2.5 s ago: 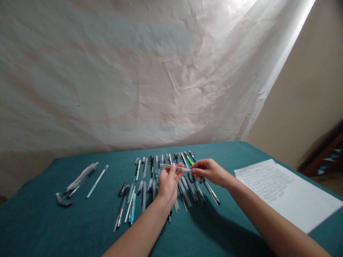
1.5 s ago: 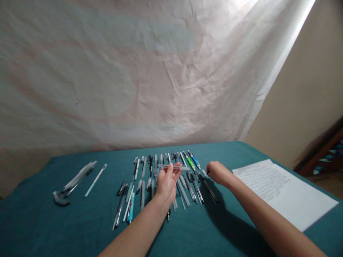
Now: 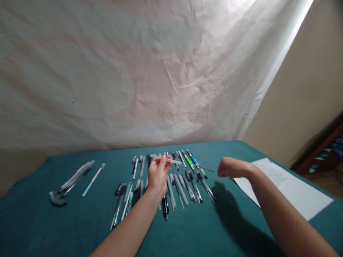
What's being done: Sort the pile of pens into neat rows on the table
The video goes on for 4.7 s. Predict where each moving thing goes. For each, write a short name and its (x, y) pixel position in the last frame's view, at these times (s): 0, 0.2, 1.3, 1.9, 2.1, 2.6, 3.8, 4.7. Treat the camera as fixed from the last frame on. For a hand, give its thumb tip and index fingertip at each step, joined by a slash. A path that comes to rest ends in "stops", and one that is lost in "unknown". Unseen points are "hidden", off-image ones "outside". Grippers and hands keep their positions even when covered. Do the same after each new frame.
clear pen barrel: (167, 159) (170, 162) (186, 169) (216, 180) (215, 181) (214, 183) (210, 186) (210, 186)
thin ink refill: (205, 168) (212, 170) (215, 186) (215, 186) (215, 186) (215, 186) hidden hidden
pale blue and white pen: (93, 181) (93, 181) (93, 181) (93, 181) (93, 181) (93, 181) (84, 180) (103, 190)
small clear pen cap: (103, 166) (103, 166) (103, 166) (103, 166) (103, 166) (103, 166) (94, 170) (119, 166)
left hand: (165, 157)/(164, 158) (168, 158)/(167, 160) (188, 169)/(188, 168) (186, 169)/(185, 167) (187, 169)/(185, 166) (186, 168)/(185, 165) (99, 171)/(94, 170) (136, 166)/(141, 169)
right hand: (221, 176)/(222, 178) (228, 180)/(228, 183) (195, 172)/(193, 173) (219, 182)/(221, 184) (217, 182)/(220, 184) (215, 182)/(219, 185) (192, 176)/(198, 181) (136, 159)/(136, 163)

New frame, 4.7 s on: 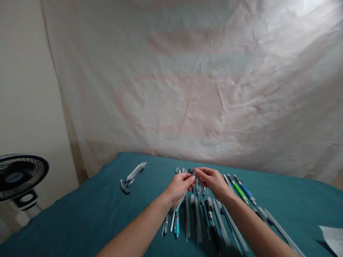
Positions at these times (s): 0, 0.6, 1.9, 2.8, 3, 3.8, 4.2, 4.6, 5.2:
pale blue and white pen: (185, 191) (187, 190) (166, 171) (175, 173) (188, 177) (198, 174) stops
left hand: (196, 177)/(198, 181) (196, 178)/(194, 190) (173, 169)/(171, 170) (178, 160)/(182, 164) (188, 165)/(193, 168) (191, 165)/(193, 162) stops
right hand: (197, 170)/(193, 174) (198, 173)/(196, 179) (197, 174)/(195, 174) (197, 175)/(196, 178) (196, 174)/(195, 179) (192, 183)/(192, 191) (194, 184)/(195, 191) stops

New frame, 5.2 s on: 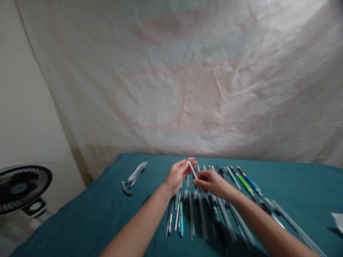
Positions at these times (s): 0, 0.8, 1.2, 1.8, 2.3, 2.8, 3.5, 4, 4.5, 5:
pale blue and white pen: (194, 174) (194, 176) (193, 178) (194, 178) (194, 176) (194, 177) (193, 179) (193, 185) (193, 183) (194, 175)
small clear pen cap: hidden hidden (183, 159) (174, 167) stops
thin ink refill: hidden hidden hidden hidden hidden hidden (185, 166) (169, 176) hidden hidden
left hand: (189, 162)/(194, 159) (189, 164)/(192, 162) (182, 159)/(184, 159) (175, 172)/(173, 175) (177, 171)/(175, 173) (187, 167)/(190, 167) (183, 163)/(184, 163) (168, 160)/(169, 162) unknown
right hand: (194, 182)/(197, 186) (194, 183)/(197, 188) (194, 187)/(199, 189) (194, 186)/(199, 189) (195, 184)/(199, 189) (194, 184)/(198, 189) (194, 187)/(199, 191) (197, 193)/(201, 197) (196, 192)/(201, 195) (194, 182)/(198, 187)

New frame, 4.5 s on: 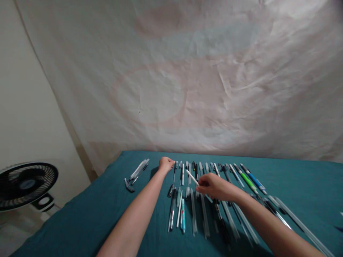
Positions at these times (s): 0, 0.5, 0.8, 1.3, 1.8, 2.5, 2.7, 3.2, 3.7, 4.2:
pale blue and white pen: (195, 181) (196, 172) (189, 167) (170, 172) stops
clear pen with black grip: (138, 176) (138, 176) (138, 176) (138, 176) (138, 176) (149, 169) (175, 176) (189, 178) (191, 180) (193, 179)
small silver pen tip: hidden hidden hidden hidden hidden (161, 159) (182, 158) (184, 159) (184, 162) (186, 164)
right hand: (199, 189)/(203, 193) (196, 180)/(200, 185) (195, 179)/(198, 186) (195, 180)/(198, 187) (195, 181)/(198, 187) (195, 181)/(198, 187) (193, 180)/(195, 187) (191, 180)/(190, 186) (191, 183)/(192, 188) (192, 179)/(194, 185)

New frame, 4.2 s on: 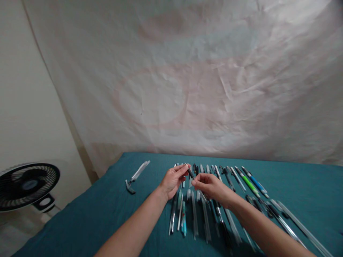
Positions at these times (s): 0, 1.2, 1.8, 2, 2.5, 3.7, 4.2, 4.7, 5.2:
small silver pen tip: (187, 166) (188, 168) (180, 160) hidden hidden (171, 165) stops
thin black ink refill: hidden hidden hidden hidden hidden hidden (191, 170) (176, 163) (164, 174)
left hand: (186, 168)/(190, 166) (187, 168)/(190, 167) (177, 162)/(181, 161) (173, 165)/(173, 165) (171, 172)/(170, 174) (172, 162)/(170, 162) (190, 169)/(192, 169) (167, 153)/(169, 154) (170, 162)/(169, 164)

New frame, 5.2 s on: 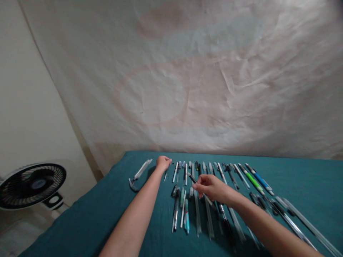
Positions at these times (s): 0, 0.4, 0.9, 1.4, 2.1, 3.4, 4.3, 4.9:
clear pen with black grip: (197, 185) (198, 183) (197, 176) (163, 171) (166, 172) stops
frosted white pen: (144, 168) (144, 168) (144, 168) (144, 168) (144, 168) hidden (189, 180) (194, 179)
left hand: (172, 160)/(171, 163) (172, 160)/(170, 160) (198, 171)/(200, 175) (168, 161)/(169, 164) (171, 165)/(169, 166) unknown
right hand: (193, 185)/(198, 189) (193, 185)/(198, 188) (196, 175)/(199, 183) (196, 178)/(197, 185) (196, 178)/(197, 185) (197, 178)/(198, 185) (205, 167)/(201, 171) (207, 166)/(204, 173)

